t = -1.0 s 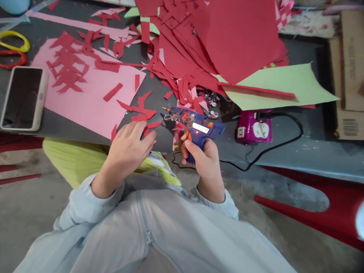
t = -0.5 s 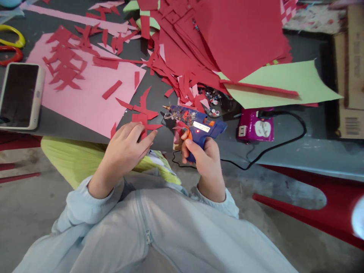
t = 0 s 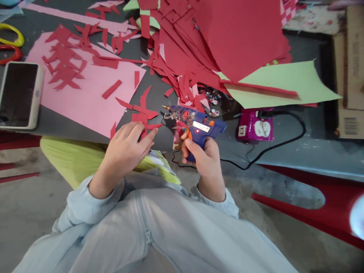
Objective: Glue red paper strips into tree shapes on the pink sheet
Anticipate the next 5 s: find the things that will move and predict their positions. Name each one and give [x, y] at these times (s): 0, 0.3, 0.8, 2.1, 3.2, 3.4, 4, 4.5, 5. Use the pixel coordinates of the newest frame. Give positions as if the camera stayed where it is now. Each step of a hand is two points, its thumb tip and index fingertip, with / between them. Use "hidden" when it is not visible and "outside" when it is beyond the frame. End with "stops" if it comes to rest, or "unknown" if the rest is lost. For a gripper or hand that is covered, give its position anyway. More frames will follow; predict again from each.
blue hot glue gun: [197, 127] [197, 127] [191, 139] [186, 140] [187, 139] [189, 139] [188, 140] [192, 138] [196, 138]
left hand: [149, 141]/[156, 131] [150, 141]/[153, 126] [149, 141]/[151, 122] stops
right hand: [184, 139]/[182, 141] [184, 139]/[182, 141] [184, 152]/[184, 158] [178, 154]/[187, 174] [180, 154]/[187, 171] [180, 154]/[188, 171] [180, 154]/[188, 174] [184, 153]/[190, 169] [188, 153]/[189, 156]

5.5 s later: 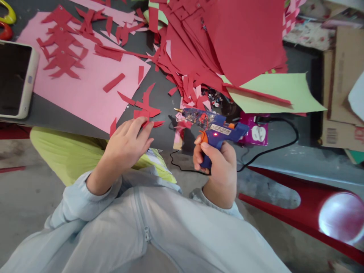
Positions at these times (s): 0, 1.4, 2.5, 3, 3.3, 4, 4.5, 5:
blue hot glue gun: [214, 128] [203, 126] [202, 127] stops
left hand: [148, 138]/[153, 124] [150, 139]/[151, 125] [149, 140]/[151, 125] [150, 140]/[151, 123] [152, 141]/[156, 125] [155, 142]/[152, 122] [157, 142]/[159, 125] [157, 138]/[155, 119]
right hand: [198, 143]/[196, 144] [190, 139]/[188, 140] [188, 140]/[186, 141] stops

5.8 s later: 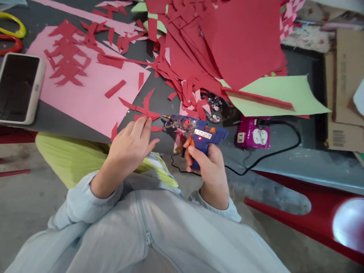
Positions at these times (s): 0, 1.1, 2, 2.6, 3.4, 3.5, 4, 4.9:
blue hot glue gun: [198, 133] [185, 133] [183, 132] [182, 131] [187, 130] [184, 131] [188, 129] [203, 122]
right hand: [185, 146]/[184, 150] [175, 148]/[182, 166] [173, 146]/[182, 165] [173, 146]/[182, 165] [177, 145]/[183, 162] [175, 145]/[183, 163] [179, 143]/[185, 159] [187, 134]/[188, 145]

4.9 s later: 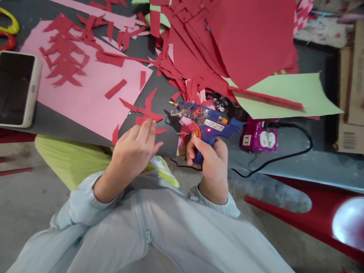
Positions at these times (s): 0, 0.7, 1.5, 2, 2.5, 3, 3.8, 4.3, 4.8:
left hand: [158, 141]/[155, 122] [162, 139]/[157, 123] [164, 140]/[158, 121] [161, 138]/[155, 122] [162, 136]/[155, 122] [159, 138]/[154, 120] [161, 136]/[164, 123] [161, 137]/[156, 119] [161, 137]/[157, 118]
right hand: [191, 138]/[192, 149] [188, 140]/[189, 148] [188, 139]/[188, 150] [187, 140]/[188, 150] [189, 140]/[185, 144] [194, 140]/[192, 150] [198, 140]/[196, 153] [198, 141]/[197, 156] [195, 141]/[194, 158]

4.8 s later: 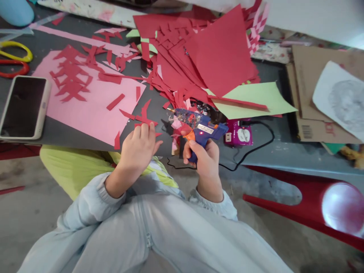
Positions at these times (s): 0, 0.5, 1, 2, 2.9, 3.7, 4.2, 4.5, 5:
blue hot glue gun: [200, 129] [199, 141] [214, 147] [196, 141] [196, 147] stops
spiky red paper cutout: [158, 135] [158, 135] [158, 135] [158, 135] [150, 147] [141, 156] stops
left hand: [158, 141]/[153, 125] [157, 142]/[150, 126] [156, 141]/[152, 128] [139, 134]/[135, 121] [142, 147]/[139, 145] [147, 154]/[144, 152] [144, 152]/[144, 152] [143, 151]/[142, 157] [143, 151]/[142, 153]
right hand: [187, 140]/[188, 155] [192, 155]/[195, 144] [207, 159]/[216, 148] [194, 147]/[205, 145] [156, 149]/[162, 137] [143, 151]/[150, 153] [143, 150]/[149, 154] [143, 151]/[151, 154] [146, 146]/[152, 155]

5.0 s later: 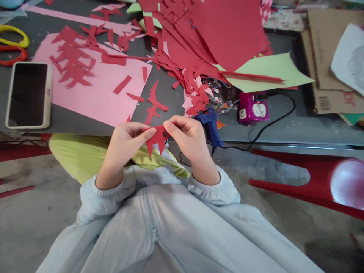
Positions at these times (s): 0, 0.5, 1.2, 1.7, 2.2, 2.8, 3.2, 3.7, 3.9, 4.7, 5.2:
spiky red paper cutout: [156, 137] [154, 138] [150, 135] [149, 135] [145, 130] [152, 134] [159, 146] [157, 146] [158, 145] [156, 120] [149, 103]
left hand: [156, 131]/[155, 134] [151, 131]/[152, 135] [147, 129]/[146, 132] [144, 130]/[144, 133] [130, 131]/[139, 130] [136, 137]/[147, 135] [146, 150]/[157, 148] [144, 151]/[156, 149] [145, 149]/[156, 148] [141, 121]/[152, 117] [134, 102]/[144, 96]
right hand: [161, 121]/[166, 134] [168, 116]/[167, 132] [180, 108]/[175, 117] [160, 127]/[164, 135] [179, 117]/[180, 121] [173, 114]/[171, 118] [148, 130]/[156, 133] [171, 111]/[169, 118] [156, 121]/[158, 129] [160, 90]/[157, 104] [164, 74]/[165, 84]

